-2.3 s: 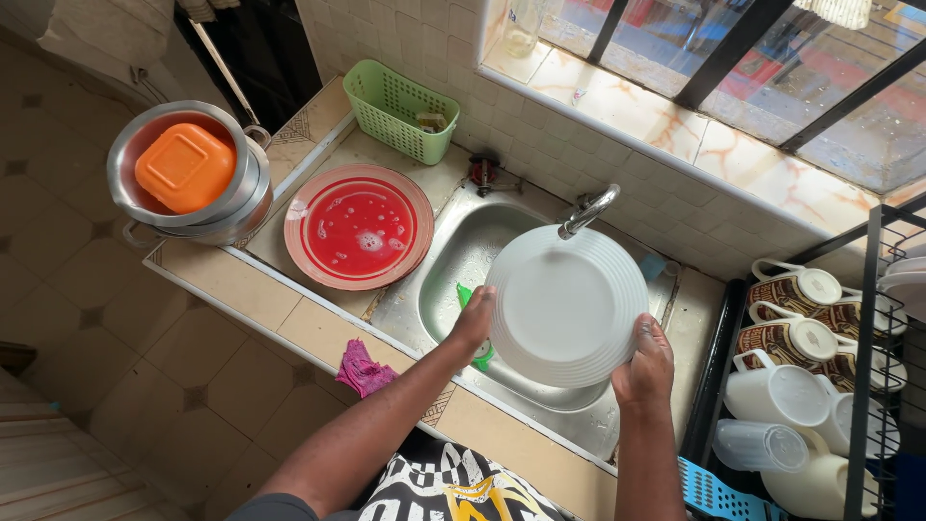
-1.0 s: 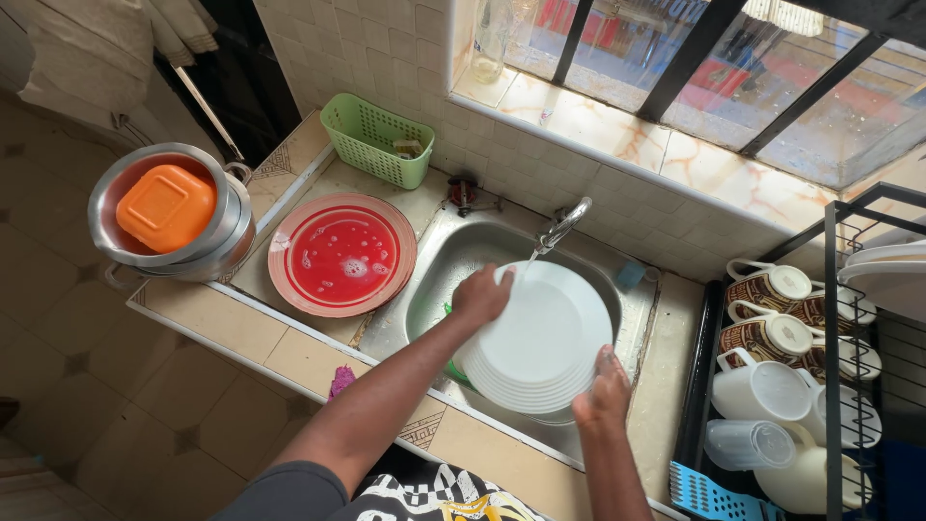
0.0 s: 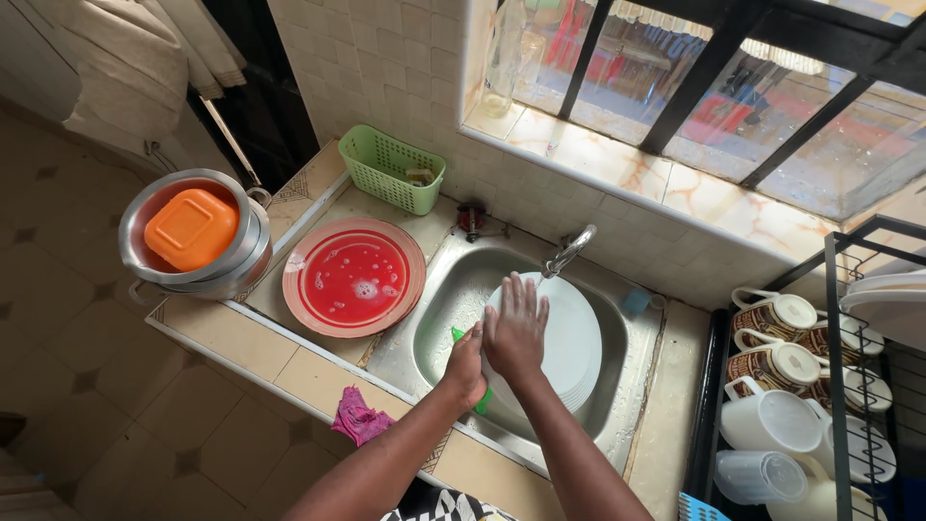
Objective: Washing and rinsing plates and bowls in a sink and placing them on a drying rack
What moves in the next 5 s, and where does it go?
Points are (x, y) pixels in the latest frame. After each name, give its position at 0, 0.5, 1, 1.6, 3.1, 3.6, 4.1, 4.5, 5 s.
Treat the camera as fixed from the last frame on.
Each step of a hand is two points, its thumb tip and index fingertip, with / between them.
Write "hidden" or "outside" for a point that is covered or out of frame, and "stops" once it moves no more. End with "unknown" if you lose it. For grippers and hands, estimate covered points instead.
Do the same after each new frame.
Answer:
white ribbed plate: (547, 344) (506, 324) (530, 307) (555, 344) hidden hidden (873, 337) stops
left hand: (479, 320)/(496, 319) (445, 320)/(453, 314) (454, 301)/(465, 295) (484, 333)/(502, 335) (494, 357)/(501, 356) (496, 354)/(502, 354) (488, 346)/(490, 346) (381, 316)/(368, 308) (313, 298)/(295, 282)
right hand: (490, 307)/(512, 280) (560, 288)/(561, 289) (590, 320)/(607, 300) (605, 379)/(586, 338) unknown

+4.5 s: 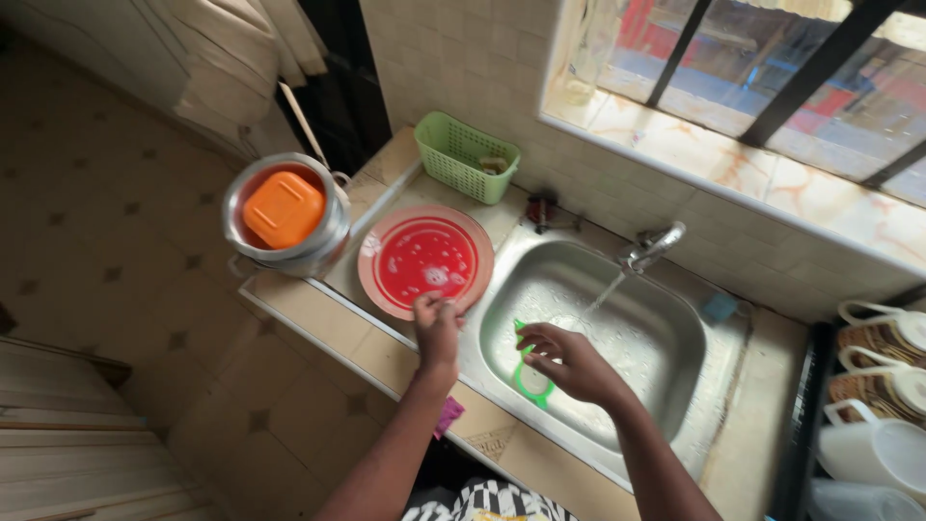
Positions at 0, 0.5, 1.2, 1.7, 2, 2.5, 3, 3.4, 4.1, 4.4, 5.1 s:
red plate with pink rim: (425, 262) (434, 262) (515, 305) (601, 354) (623, 360) (631, 345) (608, 314) (611, 311) (625, 354) (600, 340) (595, 311)
left hand: (451, 301)/(437, 293) (385, 279)/(368, 263) (449, 317)/(447, 292) (530, 350)/(527, 330) (550, 335)/(550, 324) (555, 319)/(565, 304) (523, 316)/(535, 279) (520, 317)/(529, 285) (550, 336)/(555, 318) (533, 323)/(539, 296) (519, 317)/(519, 293)
right hand: (525, 357)/(518, 334) (487, 268)/(501, 249) (573, 333)/(576, 309) (664, 393)/(674, 367) (678, 409)/(689, 382) (679, 403)/(688, 376) (656, 370)/(671, 339) (669, 363)/(683, 329) (686, 403)/(691, 372) (648, 395)/(650, 361) (652, 356)/(663, 328)

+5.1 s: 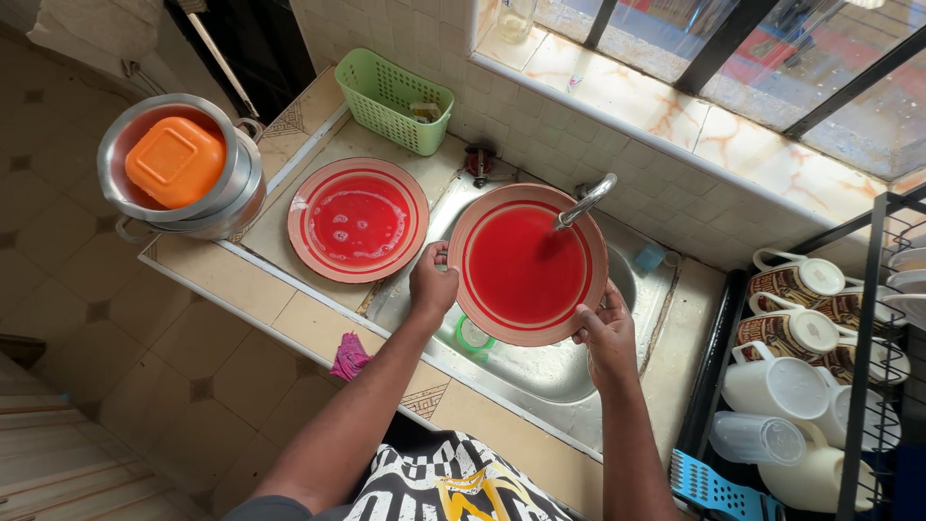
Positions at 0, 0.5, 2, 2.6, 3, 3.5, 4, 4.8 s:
red plate with pink rim: (527, 265) (552, 307) (527, 288) (531, 279) (530, 275) (565, 316) (548, 309) (542, 282)
left hand: (452, 273)/(453, 249) (499, 283)/(506, 275) (467, 261)/(508, 262) (454, 257)/(501, 260) (460, 260)/(498, 258) (496, 301)/(505, 301) (485, 262)/(528, 284) (487, 269)/(499, 263)
right hand: (580, 308)/(591, 280) (621, 313)/(617, 293) (538, 286)/(580, 258) (475, 325)/(464, 308) (559, 328)/(613, 304) (617, 326)/(612, 310) (598, 349)/(568, 316) (564, 312)/(590, 281)

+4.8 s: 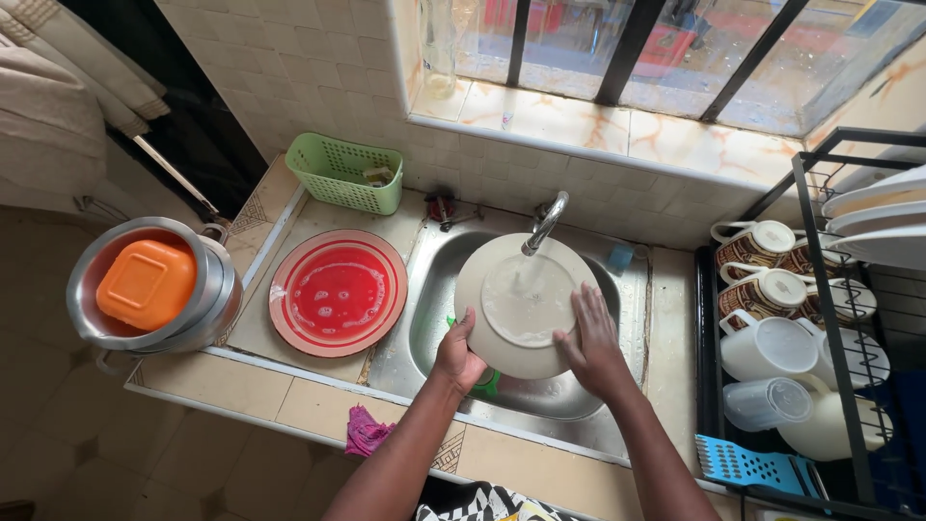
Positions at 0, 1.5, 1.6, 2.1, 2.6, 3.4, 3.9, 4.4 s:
red plate with pink rim: (527, 305) (532, 317) (531, 313) (526, 318) (516, 303) (511, 291) (526, 296) (530, 323)
left hand: (472, 307)/(482, 297) (486, 311)/(492, 301) (483, 309)/(489, 298) (487, 313)/(491, 301) (474, 308)/(476, 300) (450, 298)/(449, 287) (456, 302)/(471, 304) (450, 296)/(482, 290)
right hand: (555, 329)/(571, 293) (490, 271)/(489, 246) (472, 295)/(461, 274) (499, 258)/(487, 246) (573, 273)/(562, 279) (576, 270)/(565, 261) (584, 267)/(575, 263) (595, 302)/(582, 296)

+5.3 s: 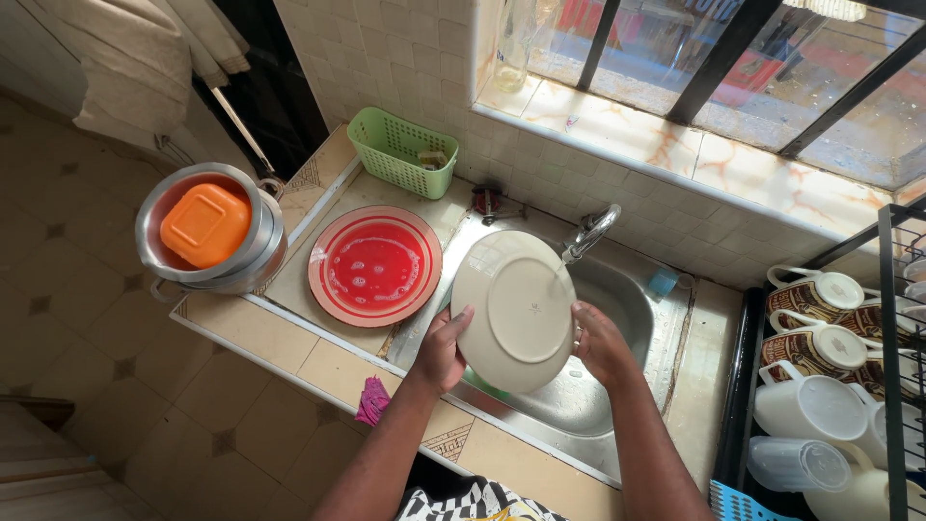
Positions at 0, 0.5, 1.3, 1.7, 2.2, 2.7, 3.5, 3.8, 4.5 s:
red plate with pink rim: (514, 311) (519, 321) (571, 359) outside outside outside outside outside outside
left hand: (472, 302)/(482, 296) (458, 307)/(465, 298) (491, 327)/(532, 358) (504, 346)/(523, 354) (512, 344)/(523, 344) (499, 342)/(508, 342) (494, 345)/(504, 345) (485, 345)/(495, 345) (383, 307)/(380, 304)
right hand: (578, 305)/(568, 302) (562, 371)/(578, 304) (642, 354)/(619, 348) outside outside outside outside outside (579, 445)/(578, 413)

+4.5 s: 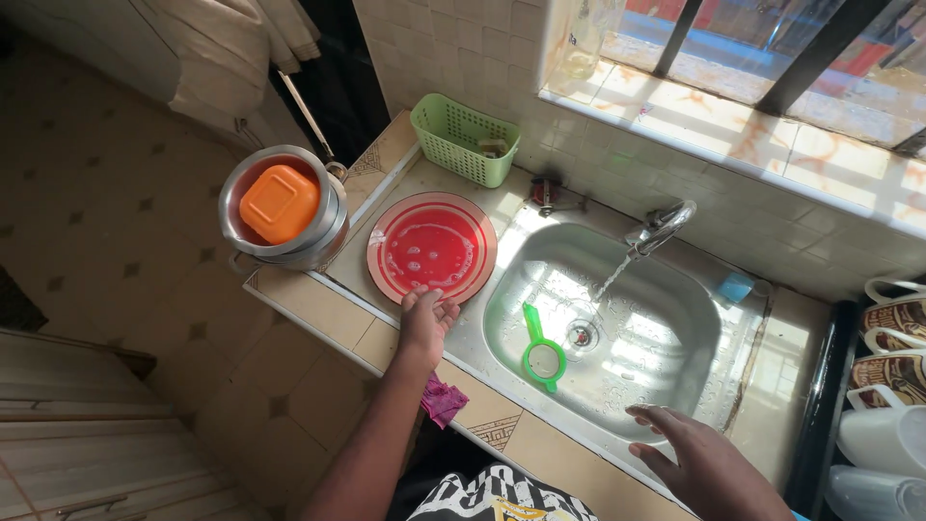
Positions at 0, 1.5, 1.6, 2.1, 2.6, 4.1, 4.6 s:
red plate with pink rim: (431, 250) (435, 234) (435, 233) (485, 261) (573, 308) (595, 316) (604, 284)
left hand: (438, 294)/(435, 291) (424, 283)/(407, 279) (427, 281)/(422, 271) (458, 294)/(461, 285) (525, 329)/(532, 325) (505, 296)/(528, 304) (496, 307)/(509, 310)
right hand: (632, 451)/(632, 418) (631, 420)/(624, 409) (633, 421)/(624, 410) (637, 413)/(627, 404) (660, 356)/(647, 348) (636, 370)/(634, 346) (642, 336)/(650, 317)

